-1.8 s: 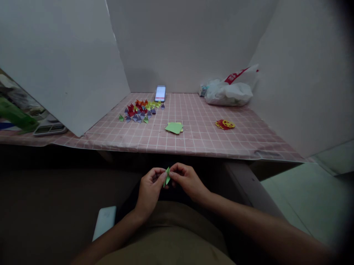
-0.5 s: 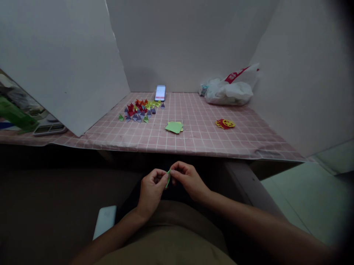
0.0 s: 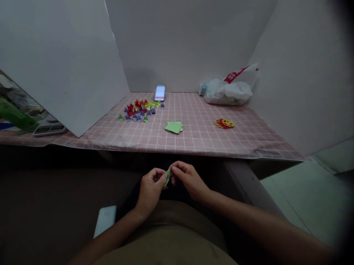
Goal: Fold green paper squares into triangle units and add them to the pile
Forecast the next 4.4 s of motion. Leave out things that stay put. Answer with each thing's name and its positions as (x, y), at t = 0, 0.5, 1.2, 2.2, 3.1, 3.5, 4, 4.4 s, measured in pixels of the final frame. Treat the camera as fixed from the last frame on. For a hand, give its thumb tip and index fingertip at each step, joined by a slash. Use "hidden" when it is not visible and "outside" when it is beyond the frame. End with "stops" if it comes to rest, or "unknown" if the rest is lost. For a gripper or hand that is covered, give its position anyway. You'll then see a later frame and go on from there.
folded green paper: (168, 177) (168, 180) (168, 175) (167, 172) (166, 173) (164, 170) (167, 172) (167, 174)
left hand: (171, 173)/(168, 177) (171, 174)/(170, 177) (171, 175)/(167, 173) (168, 172)/(166, 170) (166, 173)/(167, 172) (168, 173)/(164, 169) (167, 172)/(166, 178) (166, 172)/(163, 179)
right hand: (171, 167)/(170, 173) (169, 171)/(171, 175) (171, 169)/(173, 173) (169, 172)/(170, 174) (169, 174)/(169, 174) (170, 171)/(170, 169) (169, 171)/(171, 171) (168, 175)/(173, 179)

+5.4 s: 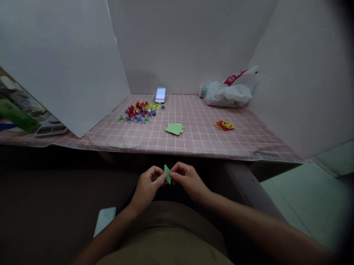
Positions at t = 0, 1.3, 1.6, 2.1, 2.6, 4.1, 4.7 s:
folded green paper: (168, 174) (167, 173) (166, 174) (167, 175) (167, 177) (171, 176) (174, 193)
left hand: (167, 175)/(165, 177) (165, 172)/(166, 175) (166, 173)/(166, 177) (168, 175)/(166, 182) (168, 177)/(167, 183) (171, 178)/(168, 187) (174, 188)/(168, 196)
right hand: (169, 174)/(173, 176) (171, 176)/(170, 177) (169, 171)/(170, 174) (168, 171)/(172, 178) (169, 171)/(171, 179) (172, 171)/(175, 176) (174, 190)/(175, 193)

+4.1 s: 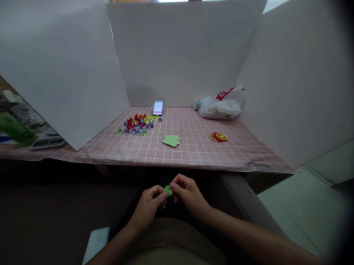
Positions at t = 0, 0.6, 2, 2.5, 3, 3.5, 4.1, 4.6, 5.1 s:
folded green paper: (168, 190) (172, 207) (168, 202) (167, 203) (167, 202) (167, 197) (165, 198) (165, 201) (165, 202)
left hand: (168, 192)/(165, 202) (172, 202)/(166, 212) (166, 201)/(165, 199) (167, 201)/(164, 203) (168, 202)/(163, 204) (162, 199)/(160, 193) (163, 200)/(162, 201) (161, 200)/(161, 204) (161, 200)/(160, 204)
right hand: (169, 184)/(173, 189) (172, 205)/(173, 208) (168, 197)/(170, 204) (167, 202)/(170, 205) (168, 203)/(169, 206) (167, 195)/(170, 201) (167, 197)/(169, 203) (165, 200)/(168, 208) (164, 201)/(167, 209)

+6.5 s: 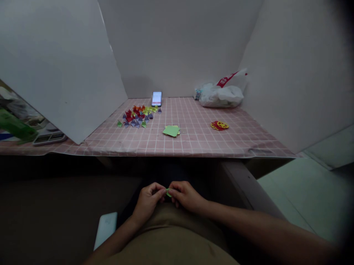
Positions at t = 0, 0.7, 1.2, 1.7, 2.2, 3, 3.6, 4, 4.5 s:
folded green paper: (168, 192) (169, 194) (169, 188) (169, 184) (169, 190) (166, 184) stops
left hand: (166, 189)/(166, 193) (168, 190)/(167, 198) (166, 186)/(165, 194) (166, 184)/(166, 192) (170, 186)/(169, 192) (167, 183)/(167, 187) (168, 183)/(167, 188) (168, 184)/(168, 188) (168, 185)/(165, 183)
right hand: (168, 191)/(171, 198) (170, 192)/(171, 197) (170, 184)/(173, 188) (170, 180)/(173, 185) (169, 183)/(172, 190) (169, 184)/(170, 187) stops

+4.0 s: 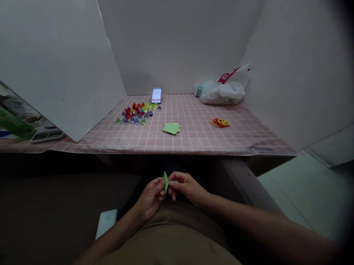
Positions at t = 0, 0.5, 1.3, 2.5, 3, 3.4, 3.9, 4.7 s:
left hand: (167, 181)/(167, 186) (167, 183)/(164, 181) (167, 182)/(166, 184) (169, 185)/(169, 184) (169, 183)/(167, 184) (168, 184)/(166, 183) (164, 180)/(162, 179) (166, 181)/(166, 182)

